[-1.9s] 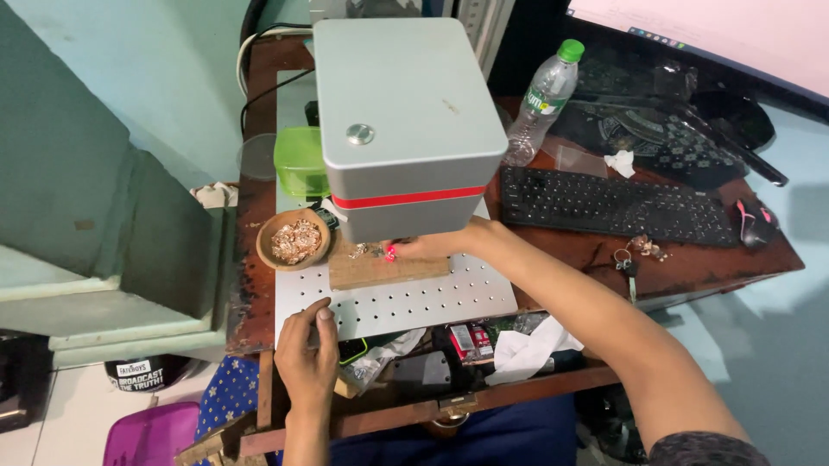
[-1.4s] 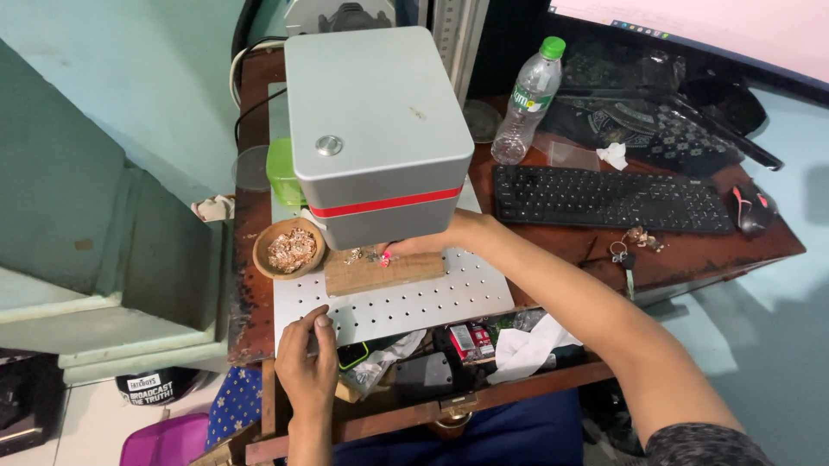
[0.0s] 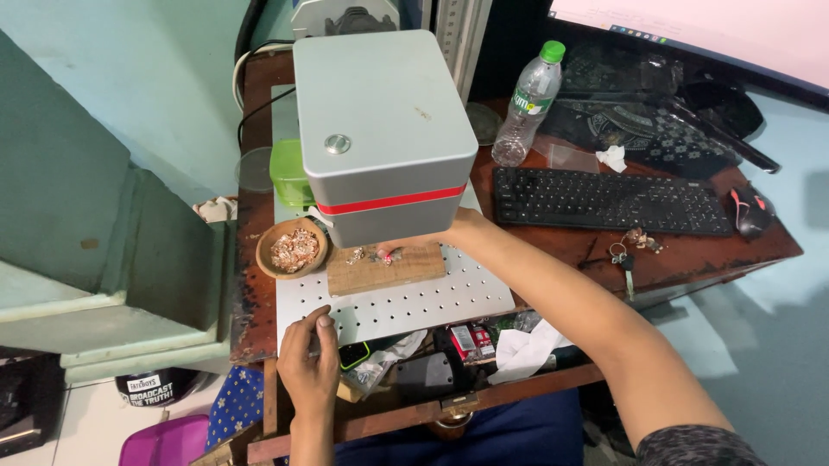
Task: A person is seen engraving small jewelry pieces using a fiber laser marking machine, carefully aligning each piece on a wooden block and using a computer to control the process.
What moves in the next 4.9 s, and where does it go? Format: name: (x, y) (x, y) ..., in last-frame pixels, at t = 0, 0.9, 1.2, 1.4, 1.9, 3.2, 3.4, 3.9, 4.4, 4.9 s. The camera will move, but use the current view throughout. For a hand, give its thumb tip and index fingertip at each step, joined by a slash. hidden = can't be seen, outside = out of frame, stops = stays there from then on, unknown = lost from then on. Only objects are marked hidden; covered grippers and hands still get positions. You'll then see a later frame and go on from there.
left hand: (325, 322)/(329, 311) (334, 308)/(318, 289) (340, 301)/(320, 277) (340, 302)/(325, 282) stops
right hand: (389, 226)/(392, 226) (446, 263)/(445, 244) (449, 296)/(450, 264) (449, 295)/(449, 266) (453, 295)/(452, 266) (457, 292)/(454, 266) (457, 292)/(454, 266) (456, 292)/(453, 265) (500, 260)/(503, 235) (551, 237)/(563, 224)

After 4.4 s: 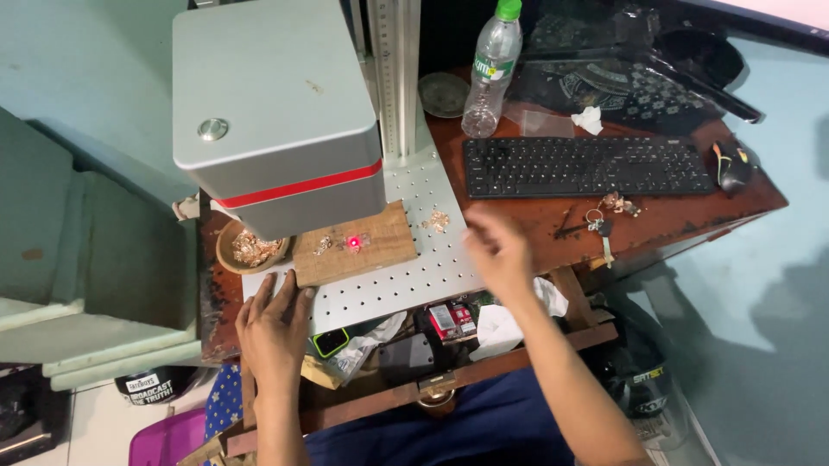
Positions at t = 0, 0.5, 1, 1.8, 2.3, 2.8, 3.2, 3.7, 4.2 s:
small rose-gold jewelry piece: (354, 242) (354, 242) (354, 242) (354, 243) (354, 241) (433, 219) hidden hidden hidden
left hand: (308, 294)/(290, 274) (308, 294)/(290, 274) (309, 294)/(290, 274) (308, 296)/(289, 276) (308, 296)/(289, 275) (304, 298)/(284, 276) (302, 301)/(281, 277) (312, 316)/(306, 294) (305, 315)/(297, 292)
right hand: (466, 238)/(468, 212) (518, 209)/(531, 194) (450, 226)/(452, 201) (353, 257)/(363, 246) (354, 254)/(357, 242) (440, 210)/(445, 213) (457, 163)/(471, 140) (720, 116)/(715, 115) (727, 149)/(743, 140)

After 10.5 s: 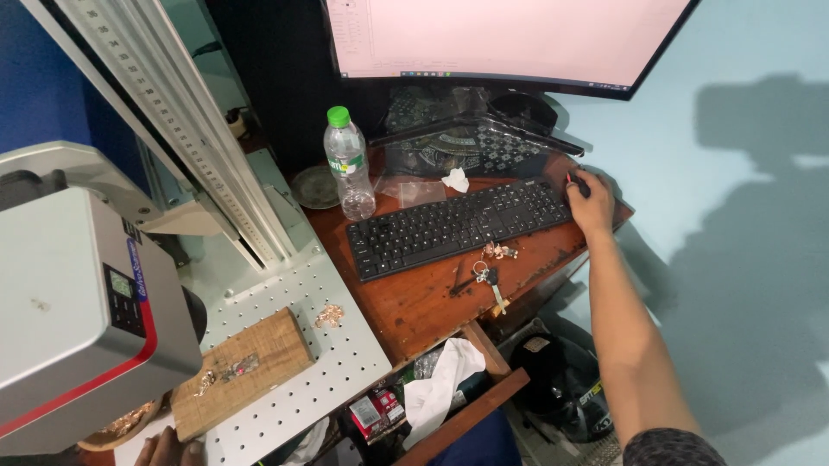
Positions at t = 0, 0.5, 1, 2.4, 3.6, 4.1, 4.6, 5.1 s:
small rose-gold jewelry piece: hidden hidden hidden hidden (244, 378) (240, 365) (230, 366) (233, 366)
black computer mouse with colored lights: (582, 190) (579, 192) (578, 192) (567, 200) stops
right hand: (573, 182)/(576, 171) (574, 189)/(574, 177) (574, 190)/(573, 178) (202, 382)/(203, 378) (249, 371)/(241, 374) (240, 353)/(246, 354) (233, 357)/(239, 349) (256, 365)/(236, 368)

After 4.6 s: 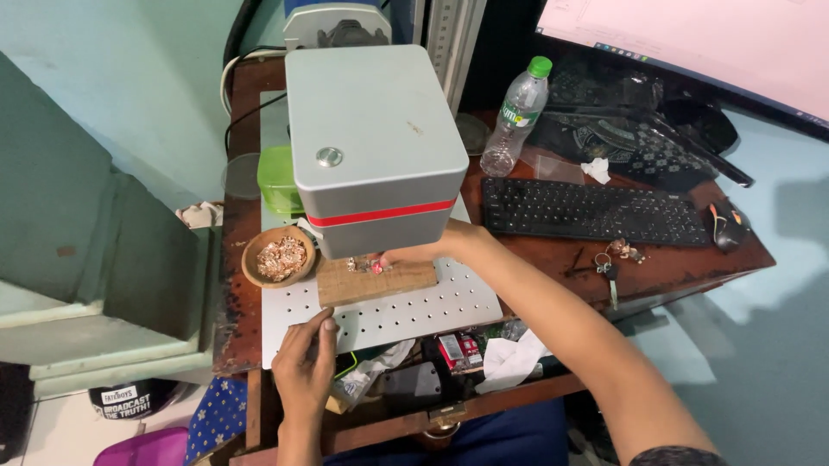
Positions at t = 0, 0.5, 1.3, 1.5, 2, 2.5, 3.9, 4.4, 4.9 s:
left hand: (333, 327)/(333, 313) (331, 312)/(311, 292) stops
right hand: (381, 260)/(386, 255) (395, 274)/(378, 270) (434, 293)/(435, 266) (436, 294)/(436, 268) (435, 295)/(434, 271) (435, 295)/(435, 271) (518, 243)/(547, 229) (521, 244)/(538, 231) (445, 266)/(451, 249)

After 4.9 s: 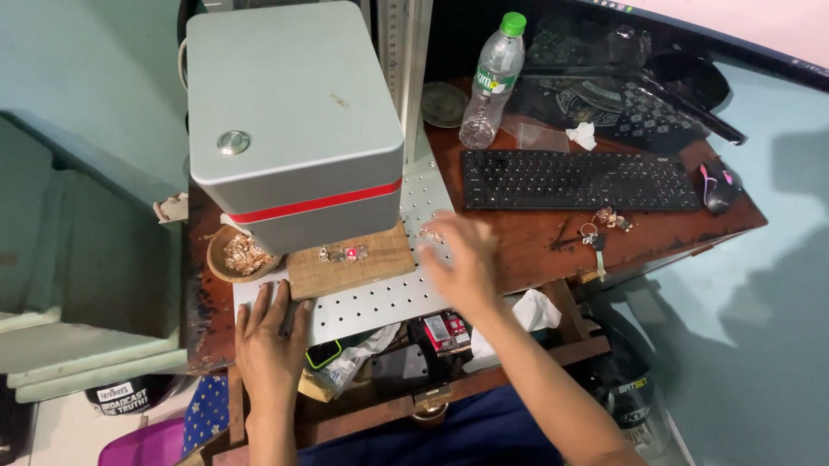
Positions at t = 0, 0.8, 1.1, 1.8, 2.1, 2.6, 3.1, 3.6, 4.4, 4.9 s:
small rose-gold jewelry piece: (351, 252) (348, 286) (382, 382) outside outside outside outside (418, 375) (338, 258) hidden
left hand: (307, 307)/(282, 284) (331, 351)/(328, 325) (376, 400)/(381, 378) (425, 455)/outside (435, 464)/outside outside (476, 455)/outside (402, 392)/(397, 382) (364, 374)/(357, 388) (364, 382)/(357, 380)
right hand: (418, 247)/(423, 229) (349, 294)/(349, 287) (377, 397)/(384, 384) outside/(425, 452) outside/(435, 464) outside outside (426, 354)/(427, 358) (345, 267)/(335, 257) (314, 257)/(307, 251)

